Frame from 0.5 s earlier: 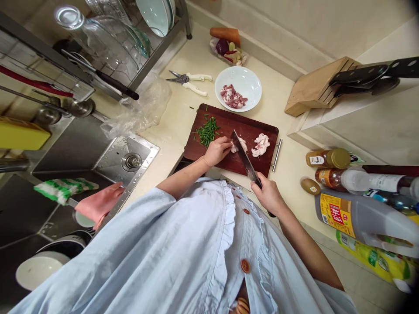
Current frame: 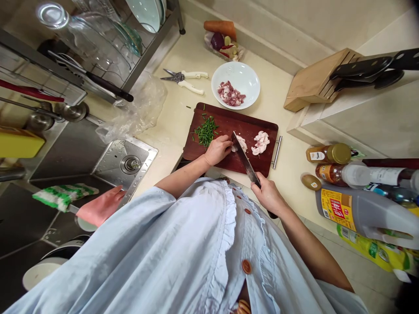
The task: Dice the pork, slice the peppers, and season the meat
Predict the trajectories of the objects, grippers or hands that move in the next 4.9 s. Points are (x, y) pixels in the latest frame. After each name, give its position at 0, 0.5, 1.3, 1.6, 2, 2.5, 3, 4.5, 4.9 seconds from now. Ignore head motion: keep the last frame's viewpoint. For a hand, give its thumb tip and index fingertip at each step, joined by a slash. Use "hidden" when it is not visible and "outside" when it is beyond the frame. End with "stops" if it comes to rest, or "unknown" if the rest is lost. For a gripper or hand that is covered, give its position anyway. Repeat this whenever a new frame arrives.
steel cleaver with black handle: (244, 159) (240, 152) (259, 145) (283, 149) (296, 164) (265, 160) (252, 156) hidden hidden
strip of pale pork fat: (234, 147) (235, 148) (240, 143) (243, 144) (258, 146) hidden hidden hidden hidden
chopped green peppers: (206, 131) (206, 131) (206, 131) (206, 131) (206, 131) (206, 131) (206, 131) hidden (191, 128)
left hand: (230, 146)/(232, 147) (231, 147)/(233, 147) (229, 151)/(236, 140) (238, 149)/(241, 140) (255, 143)/(261, 136) (238, 131)/(244, 130) (210, 122)/(211, 119) (213, 130)/(214, 134) (219, 127)/(220, 129)
right hand: (253, 183)/(250, 181) (244, 172)/(242, 170) (254, 169)/(255, 163) (274, 176)/(275, 170) (285, 189)/(285, 183) (264, 183)/(263, 179) (255, 176)/(257, 172) unknown

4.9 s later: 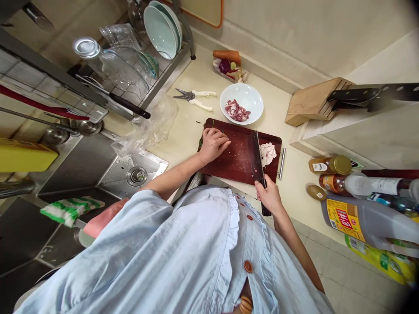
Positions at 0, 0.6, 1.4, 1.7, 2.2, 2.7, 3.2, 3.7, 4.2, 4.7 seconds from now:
steel cleaver with black handle: hidden (250, 162) (288, 175) (280, 170) (279, 130) (266, 101) (282, 122) (280, 175) (270, 177) (274, 142)
pile of diced pork fat: (268, 154) (268, 154) (266, 154) (270, 153) (266, 114) (246, 101) (250, 98) (247, 98) stops
chopped green peppers: (201, 142) (212, 138) stops
left hand: (229, 141)/(229, 143) (227, 146)/(229, 144) (254, 167)/(262, 140) (262, 163)/(269, 143) (260, 126)/(261, 103) (245, 104)/(246, 94) (250, 103)/(255, 102) (257, 161)/(260, 163) (252, 166)/(256, 160) (265, 128)/(264, 130)

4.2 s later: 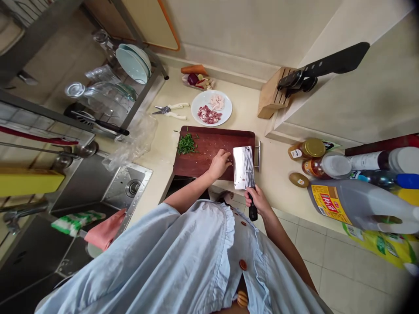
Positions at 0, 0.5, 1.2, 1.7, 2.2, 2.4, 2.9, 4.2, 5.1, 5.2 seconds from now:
steel cleaver with black handle: (244, 170) (232, 136) (228, 140) (229, 147) (233, 150) (230, 151) (235, 156) (230, 154) (220, 151) (217, 150)
small teal dish: (126, 93) (126, 93) (126, 93) (126, 93) (126, 93) (126, 93) (126, 93) hidden hidden (167, 129)
left hand: (229, 163)/(232, 156) (224, 125)/(226, 127) (176, 138)/(179, 132) (193, 138)/(184, 128) (189, 140)/(193, 127) (193, 142)/(200, 130) (166, 116)/(170, 115) (149, 89)/(143, 91) unknown
right hand: (245, 186)/(248, 188) (233, 155)/(239, 156) (229, 157)/(235, 162) (233, 164)/(238, 169) (235, 169)/(241, 170) (234, 170)/(239, 169) (237, 173)/(244, 175) (223, 172)/(229, 180) (219, 169)/(226, 175) (219, 169)/(226, 173)

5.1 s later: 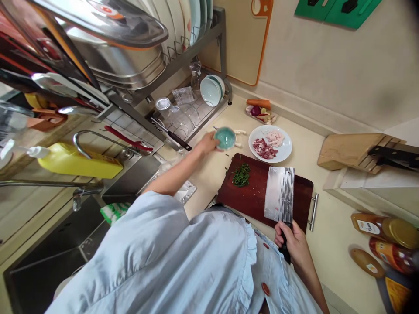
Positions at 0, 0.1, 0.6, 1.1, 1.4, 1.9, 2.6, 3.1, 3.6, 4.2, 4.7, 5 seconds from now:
steel cleaver with black handle: (280, 198) (278, 197) (271, 197) (264, 199) (254, 202) (226, 182) (222, 175) (225, 174) (222, 170) (263, 186) (265, 191) (251, 191)
chopped green peppers: (242, 174) (242, 174) (242, 174) (244, 173) (246, 177) (214, 164) (208, 160) (210, 164) (208, 165) stops
small teal dish: hidden (223, 154) (211, 162) stops
right hand: (278, 220)/(281, 227) (279, 221)/(283, 226) (277, 217)/(279, 219) (270, 216)/(272, 219) (258, 216)/(262, 218) (231, 196)/(238, 196) (225, 188)/(232, 188) (230, 190)/(230, 185) (226, 186)/(230, 184) (265, 205)/(269, 209) (265, 207)/(268, 209) (251, 204)/(255, 206)

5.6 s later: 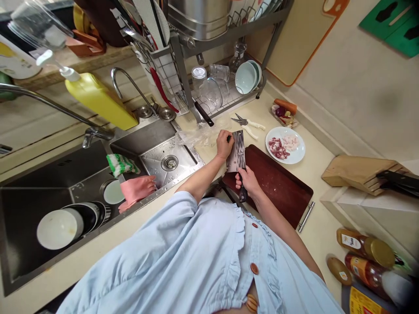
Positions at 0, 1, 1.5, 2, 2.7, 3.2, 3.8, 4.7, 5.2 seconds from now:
steel cleaver with black handle: (237, 155) (238, 158) (284, 175) (290, 187) (289, 189) (287, 185) (293, 186) (283, 188) (287, 194)
left hand: (231, 137)/(232, 139) (234, 133)/(236, 132) (241, 142)/(244, 141) (234, 158)/(236, 155) (238, 152)/(239, 153) (223, 140)/(224, 142) (228, 133)/(227, 134) (227, 160)/(228, 163) (231, 162)/(231, 163)
right hand: (236, 167)/(240, 169) (241, 171)/(245, 174) (282, 193)/(284, 198) (287, 206)/(287, 211) (286, 208)/(287, 213) (284, 203)/(285, 208) (286, 203)/(287, 210) (280, 206)/(281, 213) (284, 214)/(285, 219)

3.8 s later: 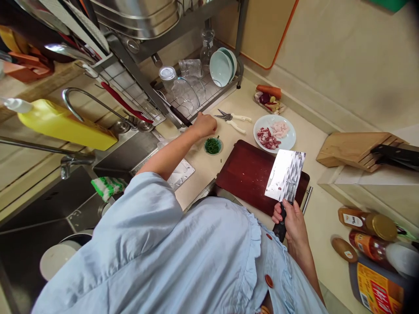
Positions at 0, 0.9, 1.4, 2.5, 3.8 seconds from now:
steel cleaver with black handle: (285, 179) (277, 181) (281, 187) (289, 191) (307, 184)
left hand: (212, 133)/(212, 134) (216, 162)/(218, 164) (221, 162)/(222, 163) (209, 148)/(210, 148) (218, 178)/(217, 177)
right hand: (281, 198)/(284, 204) (275, 202)/(278, 207) (281, 209)/(283, 213) (287, 212)/(289, 216) (304, 202)/(310, 208)

